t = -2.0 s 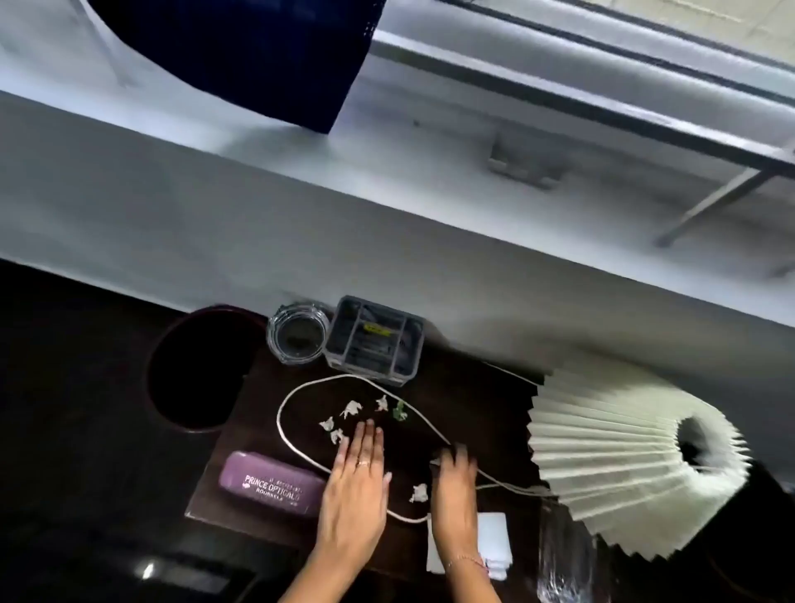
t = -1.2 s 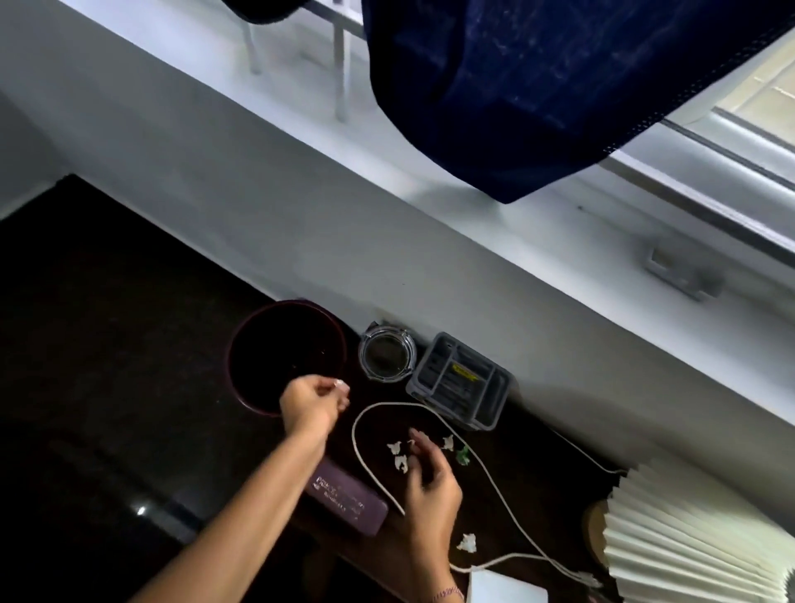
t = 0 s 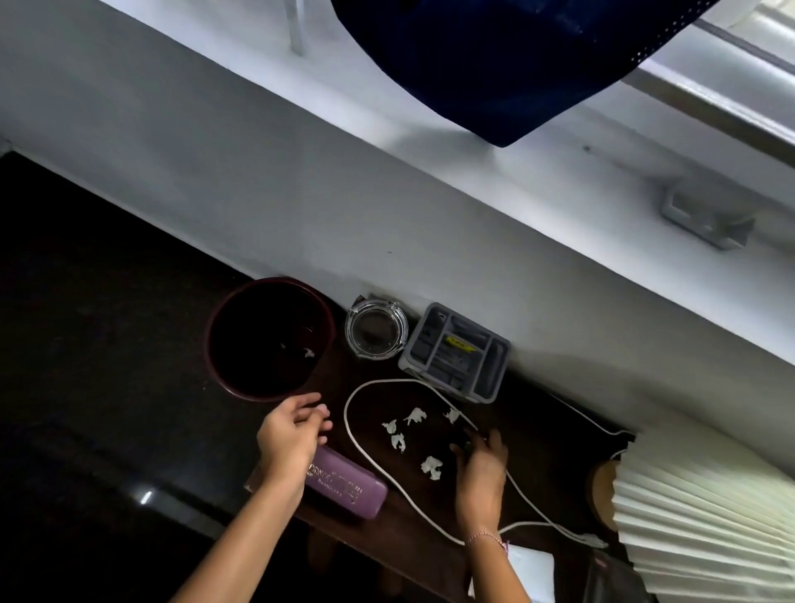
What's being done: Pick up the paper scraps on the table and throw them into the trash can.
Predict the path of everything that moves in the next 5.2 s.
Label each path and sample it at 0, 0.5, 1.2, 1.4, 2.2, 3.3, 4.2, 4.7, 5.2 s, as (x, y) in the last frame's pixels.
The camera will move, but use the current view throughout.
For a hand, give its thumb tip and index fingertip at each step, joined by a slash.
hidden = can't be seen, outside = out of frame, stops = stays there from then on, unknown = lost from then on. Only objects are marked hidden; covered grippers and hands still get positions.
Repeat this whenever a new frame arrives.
green and white paper scrap: (468, 445) (457, 440) (278, 365) (248, 327) hidden hidden hidden hidden hidden
crumpled white paper scrap: (471, 517) (471, 517) (471, 517) (471, 517) (472, 516) (331, 387) hidden hidden hidden
crumpled white paper scrap: (397, 441) (397, 441) (397, 441) (397, 441) (397, 441) (397, 441) (397, 441) (432, 466) (423, 430)
left hand: (320, 408)/(317, 394) (393, 433)/(395, 435) (288, 377)/(285, 375) (260, 344)/(248, 336) (349, 419)/(350, 411) (335, 392)/(335, 388) (286, 367)/(282, 366) (359, 404)/(360, 402) (422, 431)/(427, 427)
right hand: (459, 446)/(467, 432) (446, 438)/(459, 446) (377, 470)/(381, 454) (405, 476)/(425, 452) (457, 511)/(471, 493) (349, 418)/(335, 402) (410, 457)/(409, 436) (438, 477)/(424, 459) (429, 436)/(436, 437)

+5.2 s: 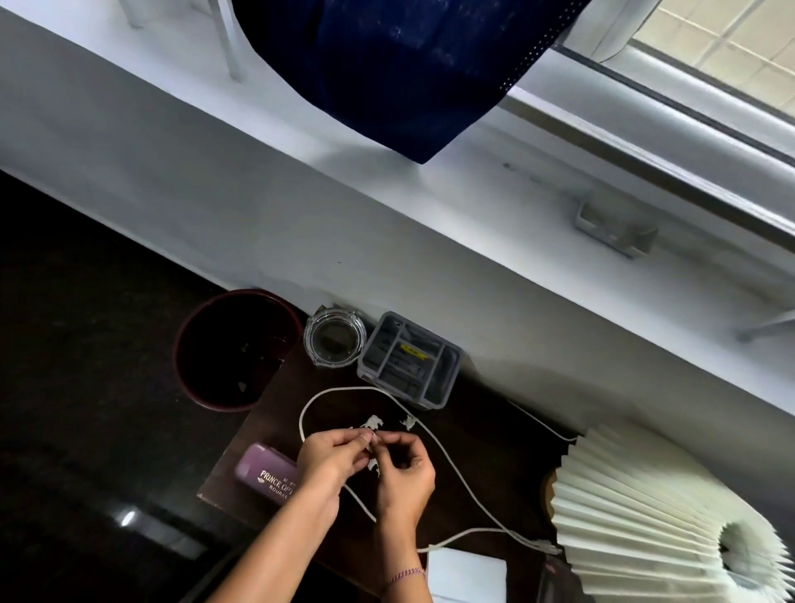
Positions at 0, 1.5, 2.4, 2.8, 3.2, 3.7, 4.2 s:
crumpled white paper scrap: (371, 435) (288, 393) hidden hidden hidden hidden hidden
crumpled white paper scrap: (374, 466) (374, 466) (366, 464) (370, 467) (322, 419) (280, 407) (219, 337)
left hand: (370, 436)/(375, 432) (283, 396)/(283, 388) (217, 386)/(225, 383) (270, 404)/(281, 402) (329, 412)/(328, 421) (284, 402)/(286, 406) (202, 343)/(202, 338)
right hand: (376, 440)/(381, 441) (302, 421)/(292, 392) (363, 479)/(359, 456) (378, 470)/(363, 464) (333, 428)/(340, 437) (293, 419)/(324, 385) (351, 432)/(358, 408)

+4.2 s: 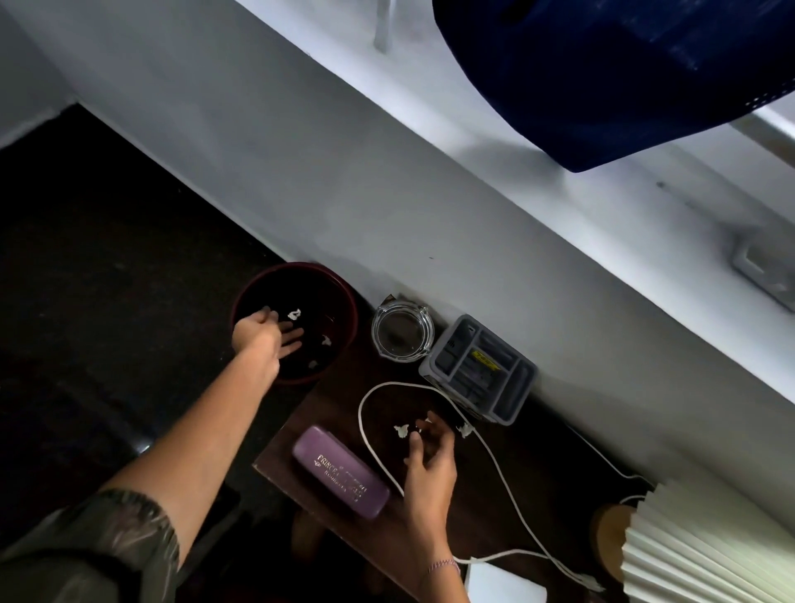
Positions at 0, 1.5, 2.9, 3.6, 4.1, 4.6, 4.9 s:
small white paper scrap: (465, 429) (396, 416) hidden hidden hidden hidden hidden
ragged white paper scrap: hidden hidden (417, 427) (396, 412) (353, 390) (295, 313) hidden
left hand: (274, 316)/(271, 310) (394, 417)/(396, 416) (312, 376)/(313, 372) (383, 413)/(388, 415) (357, 391)/(356, 391) (289, 325)/(272, 313) (272, 354)/(262, 341)
right hand: (413, 433)/(424, 410) (396, 422)/(416, 433) (414, 431)/(410, 407) (395, 409)/(409, 404) (376, 409)/(374, 393) (404, 431)/(399, 410) (402, 436)/(394, 414)

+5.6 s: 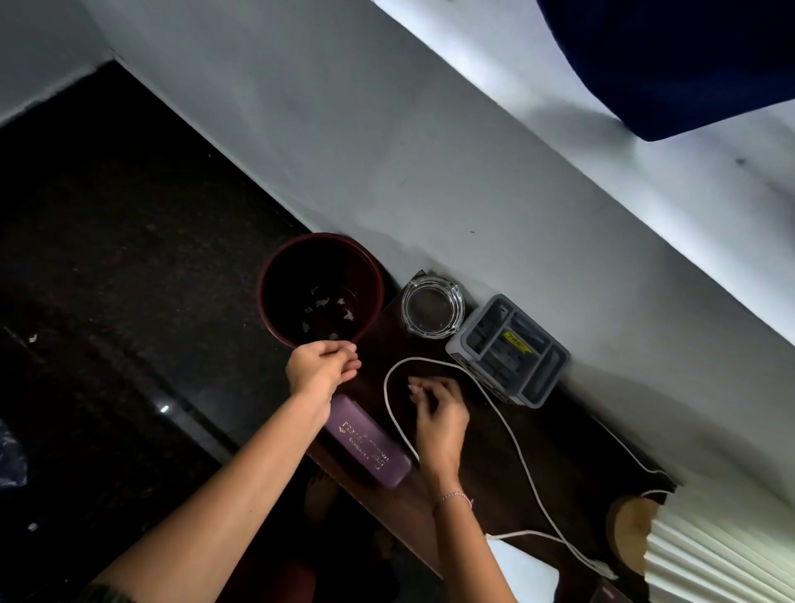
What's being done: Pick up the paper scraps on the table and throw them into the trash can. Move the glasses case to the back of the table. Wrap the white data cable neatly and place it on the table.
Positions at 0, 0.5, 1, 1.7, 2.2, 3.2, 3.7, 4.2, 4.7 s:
purple glasses case: (365, 441) (365, 441) (365, 441) (365, 438) (522, 474) (588, 428) (592, 417) stops
small white paper scrap: (415, 392) (357, 343) hidden hidden hidden hidden hidden hidden hidden
left hand: (351, 348)/(348, 346) (353, 347)/(353, 342) (290, 302)/(288, 306) (312, 401)/(324, 392) (490, 447)/(487, 428) (544, 460)/(563, 424) (534, 503)/(552, 481) (523, 543)/(519, 536) (507, 485)/(519, 490)
right hand: (418, 390)/(408, 380) (372, 360)/(383, 328) (408, 404)/(412, 382) (408, 473)/(411, 465) (554, 514)/(573, 506) (589, 498)/(613, 454) (559, 560)/(576, 511) (562, 542)/(560, 521) (519, 503)/(516, 494)

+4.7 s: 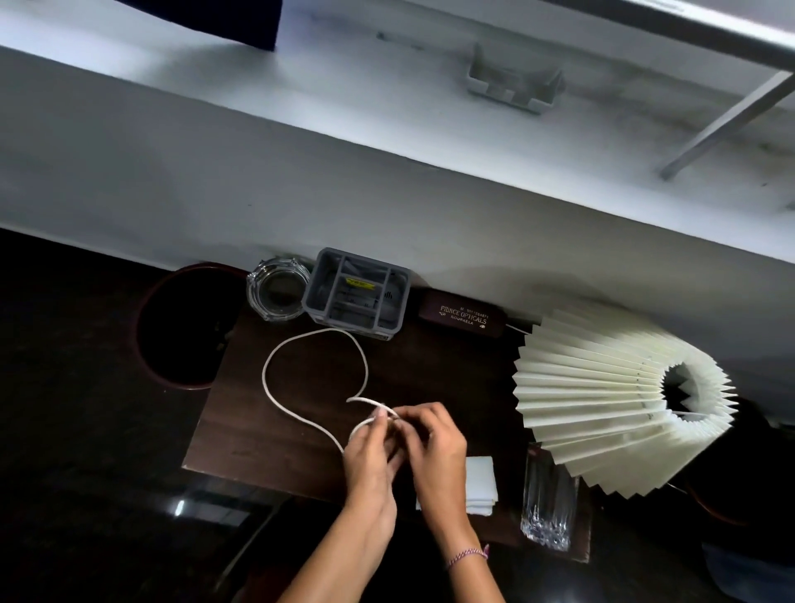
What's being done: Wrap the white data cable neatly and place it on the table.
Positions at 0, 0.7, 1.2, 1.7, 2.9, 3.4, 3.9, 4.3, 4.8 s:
white data cable: (329, 331) (296, 320) (289, 320) (286, 349) (280, 393) (275, 324) (277, 374) (290, 377) (276, 324)
left hand: (384, 409)/(395, 408) (302, 475)/(317, 467) (294, 498)/(329, 495) (276, 470)/(318, 424) (221, 377)/(257, 386) (227, 284)/(254, 271) (233, 310)/(280, 355) (224, 324)/(288, 357) (228, 265)/(266, 270)
right hand: (401, 419)/(392, 413) (419, 372)/(419, 359) (401, 444)/(387, 400) (262, 473)/(233, 496) (237, 364)/(227, 361) (214, 370)/(219, 380) (205, 347)/(230, 324) (252, 306)/(249, 317) (209, 367)/(208, 375)

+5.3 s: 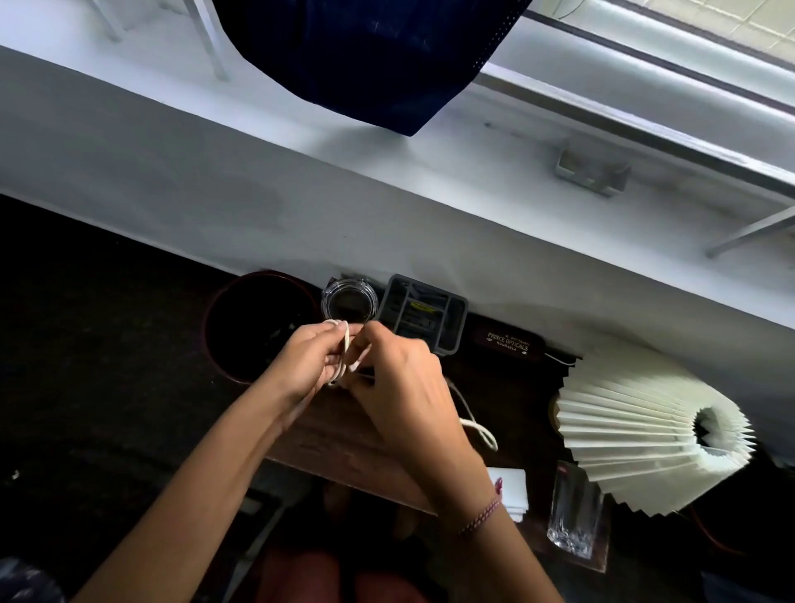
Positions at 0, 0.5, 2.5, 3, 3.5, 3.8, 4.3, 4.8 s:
white data cable: (342, 352) (355, 378) (380, 354) (372, 359) (375, 377) (368, 371) (367, 373) (383, 372)
left hand: (345, 325)/(371, 334) (355, 334)/(408, 369) (378, 314)/(427, 334) (372, 328)/(402, 348) (383, 338)/(379, 378) (353, 329)/(335, 366) (363, 331)/(328, 376) (391, 327)/(371, 380)
right hand: (349, 360)/(352, 336) (349, 343)/(361, 331) unknown

